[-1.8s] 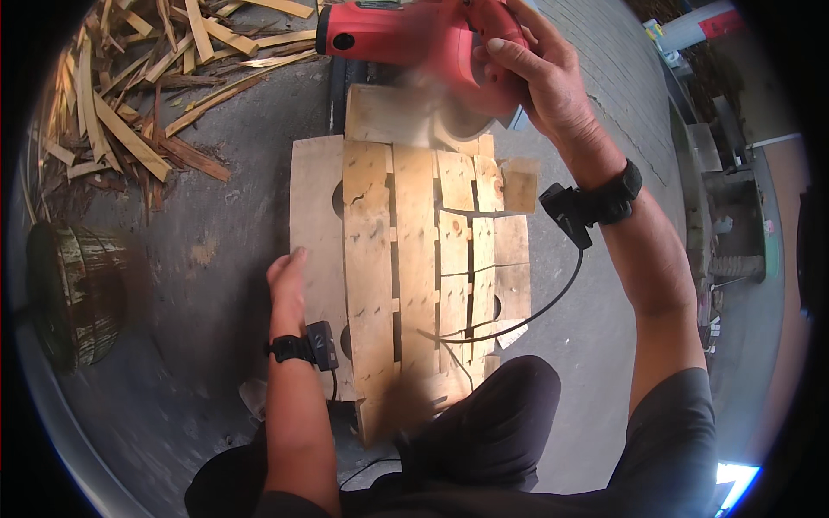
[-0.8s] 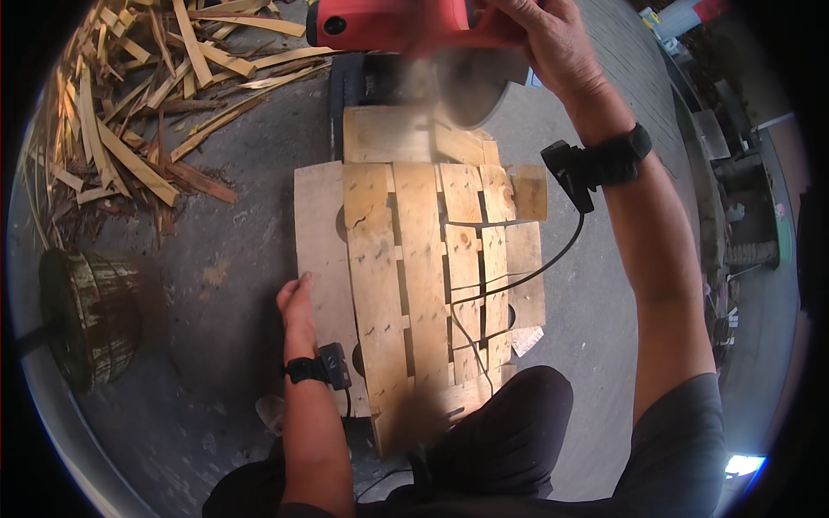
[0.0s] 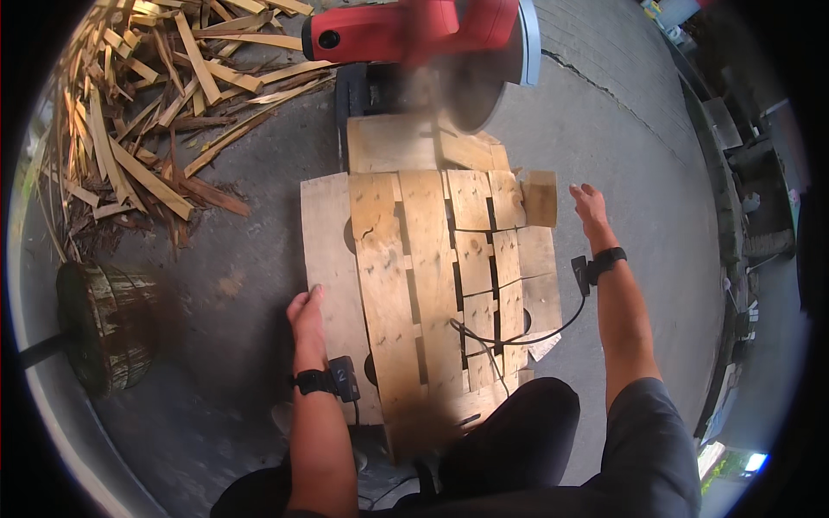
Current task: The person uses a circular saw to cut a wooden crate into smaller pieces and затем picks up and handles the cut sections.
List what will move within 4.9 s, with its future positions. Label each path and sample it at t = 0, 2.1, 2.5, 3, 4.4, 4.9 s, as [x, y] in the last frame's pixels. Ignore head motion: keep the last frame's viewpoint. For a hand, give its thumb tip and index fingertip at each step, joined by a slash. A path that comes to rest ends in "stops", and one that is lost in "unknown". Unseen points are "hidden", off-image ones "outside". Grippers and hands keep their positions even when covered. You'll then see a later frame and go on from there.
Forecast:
slatted wooden crate: [421, 285] [454, 310] [485, 317] stops
wooden slat section with red printed end: [500, 199] [571, 323] [561, 321] [507, 280] [504, 313] [506, 313]
left hand: [317, 286]/[320, 292] [357, 277]/[337, 252] [458, 307]/[433, 269] [428, 278]/[425, 271] [484, 316]/[476, 303] [487, 316]/[472, 304]
right hand: [568, 183]/[574, 184] [608, 332]/[610, 316] [607, 321]/[615, 296] [599, 288]/[601, 282] [539, 308]/[533, 307] [521, 326]/[531, 298]

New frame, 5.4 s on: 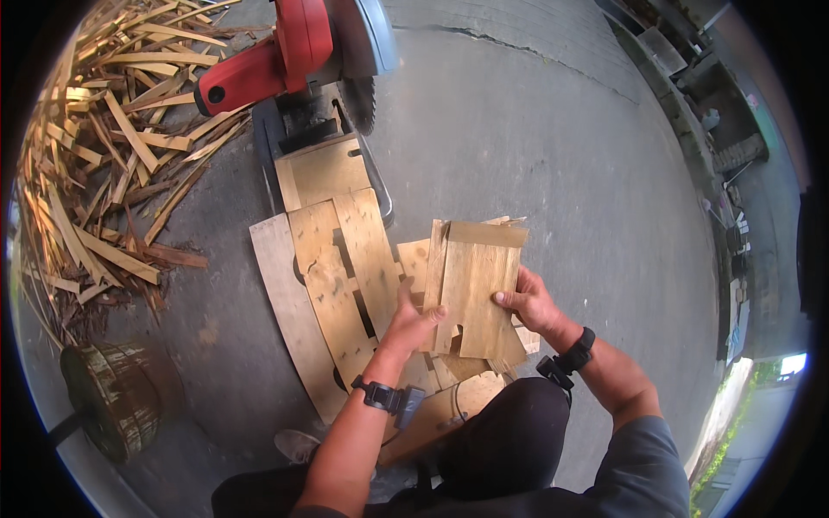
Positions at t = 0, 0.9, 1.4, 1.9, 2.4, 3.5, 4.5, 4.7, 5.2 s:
red circular chop saw: [301, 52] [301, 52] [301, 52] [301, 52] [301, 52] [301, 52] [301, 52] [301, 52] [274, 71]
slatted wooden crate: [376, 295] [376, 295] [385, 305] [377, 296] [370, 282] [376, 294] [376, 289] [359, 291] [323, 295]
wooden slat section with red printed end: [474, 287] [546, 100] [481, 82] stops
left hand: [446, 307]/[420, 279] [334, 296]/[315, 282] [297, 338]/[292, 333] [287, 335]/[284, 330] [288, 331]/[287, 329] [308, 308]/[307, 307] [334, 295]/[330, 300] [336, 297]/[328, 305] [345, 299]/[334, 309]
right hand: [494, 295]/[489, 272] [603, 170]/[582, 175] [517, 305]/[515, 305] [527, 297]/[524, 293] [533, 272]/[527, 266] [556, 272]/[552, 267] [548, 175]/[550, 159] outside [285, 8]/[298, 20]

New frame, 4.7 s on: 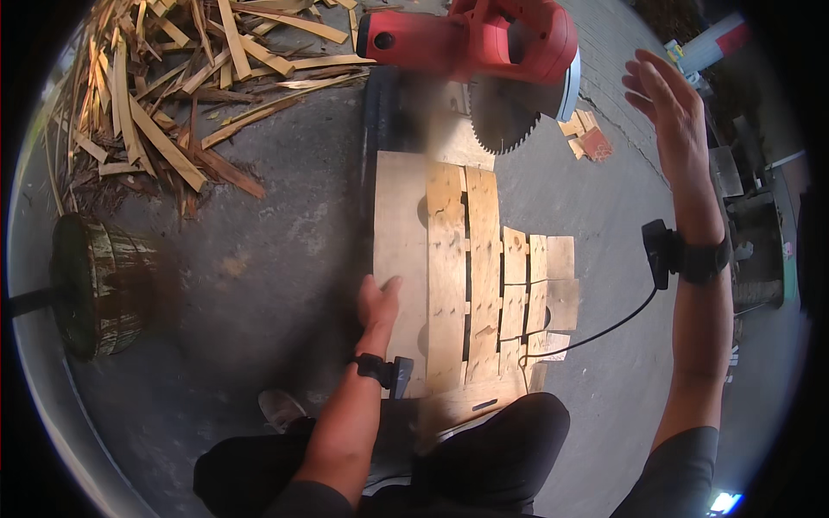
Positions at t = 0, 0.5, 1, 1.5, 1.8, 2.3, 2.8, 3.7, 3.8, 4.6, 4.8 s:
red circular chop saw: [482, 52] [480, 48] [480, 55] [488, 47] [477, 46] [486, 69] [478, 90] [473, 105] [474, 104] [476, 95] [475, 97]
slatted wooden crate: [469, 278] [471, 275] [475, 280] [473, 263] [476, 272] [473, 271] [471, 267] [467, 265] [464, 266] [466, 252] [467, 252]
left hand: [398, 276]/[381, 281] [405, 281]/[387, 288] [408, 284]/[389, 290] [413, 270]/[394, 275] [402, 282]/[385, 286] [401, 273]/[383, 277] [400, 264]/[382, 269] [408, 250]/[394, 253] [406, 256]/[394, 259] [412, 213]/[398, 216] [411, 213]/[399, 216]
right hand: [645, 63]/[630, 54] [518, 4]/[512, 18] [523, 16]/[514, 28] outside/[515, 6] outside/[497, 8] [515, 27]/[507, 37] [501, 80]/[499, 71] [501, 109]/[500, 96] [501, 110]/[501, 95] [505, 86]/[501, 79] [499, 97]/[496, 86]

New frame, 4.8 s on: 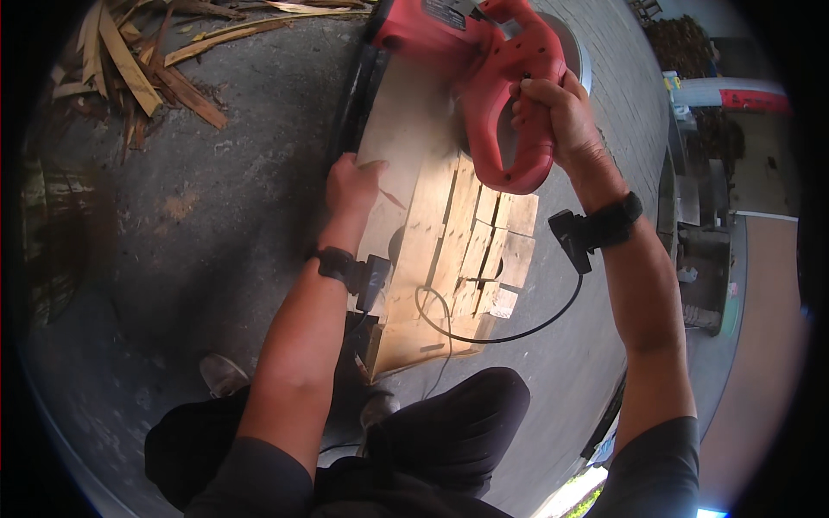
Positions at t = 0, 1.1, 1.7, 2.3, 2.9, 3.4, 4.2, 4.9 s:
red circular chop saw: [492, 71] [517, 44] stops
slatted wooden crate: [435, 215] [426, 208] [431, 218] [423, 233] [419, 235] [420, 239] [433, 282] [473, 289]
left hand: [384, 164]/[368, 164] [362, 177]/[348, 180] [346, 191]/[335, 194] [332, 201]/[336, 208] [329, 215]/[334, 222] [336, 220]/[341, 225] [362, 260]/[350, 266] [404, 316]/[396, 308]
right hand: [523, 84]/[520, 70] [554, 32]/[547, 20] [613, 173]/[611, 142] [501, 265]/[500, 254] [400, 245]/[423, 190] [379, 220]/[422, 173] [395, 263]/[423, 227] [479, 249]/[494, 244]

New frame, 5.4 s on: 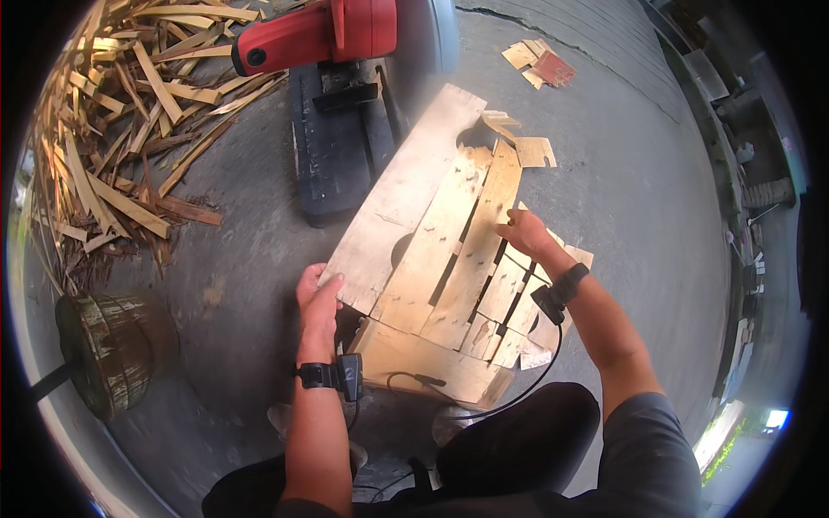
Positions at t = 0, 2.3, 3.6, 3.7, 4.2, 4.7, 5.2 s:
red circular chop saw: [356, 34] [356, 34] [356, 34] [366, 7] [388, 24] [388, 30] [391, 50]
slatted wooden crate: [451, 253] [354, 250] [332, 229] [329, 229] [330, 225] [332, 227] [330, 218]
left hand: [340, 274]/[332, 266] [214, 259]/[207, 258] [201, 214]/[198, 223] [201, 214]/[199, 223] [210, 209]/[206, 218] [209, 209]/[205, 221] [207, 203]/[203, 214]
right hand: [496, 226]/[506, 219] [663, 337]/[662, 326] outside outside outside outside [383, 32]/[388, 31]

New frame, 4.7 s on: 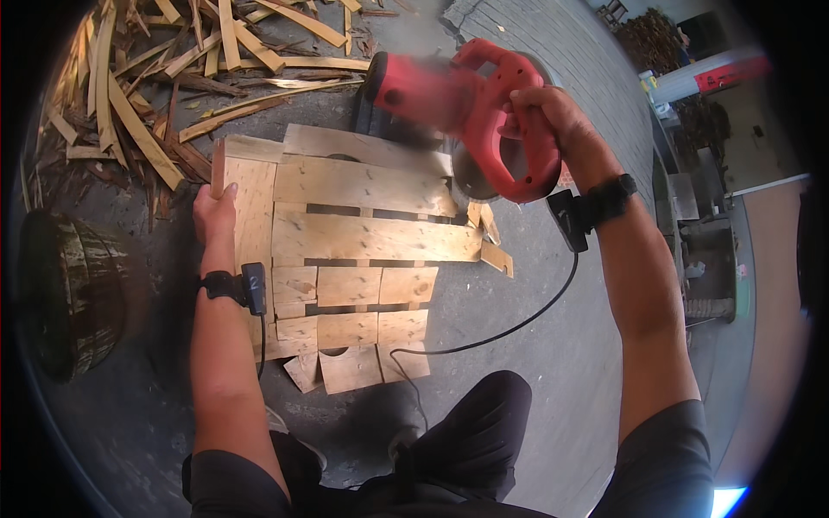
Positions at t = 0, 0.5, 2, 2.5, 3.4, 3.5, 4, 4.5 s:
red circular chop saw: [477, 114] [466, 127] [479, 105] [482, 105] [463, 132] [462, 138] [457, 142] [479, 117]
slatted wooden crate: [347, 249] [350, 242] [368, 262] [380, 253] [385, 257] [383, 252] [379, 243] [391, 256]
left hand: [234, 184]/[222, 191] [237, 178]/[224, 185] [269, 199]/[253, 202] [287, 189]/[266, 191] [294, 187]/[274, 189] [294, 184]/[275, 186] [304, 167]/[283, 170] [303, 196]/[286, 196]
right hand: [514, 93]/[502, 96] [489, 133]/[489, 129] [513, 79]/[504, 83] [516, 78]/[508, 85] [483, 140]/[485, 131] [480, 147]/[485, 137] [469, 172]/[478, 154] [512, 103]/[508, 107]

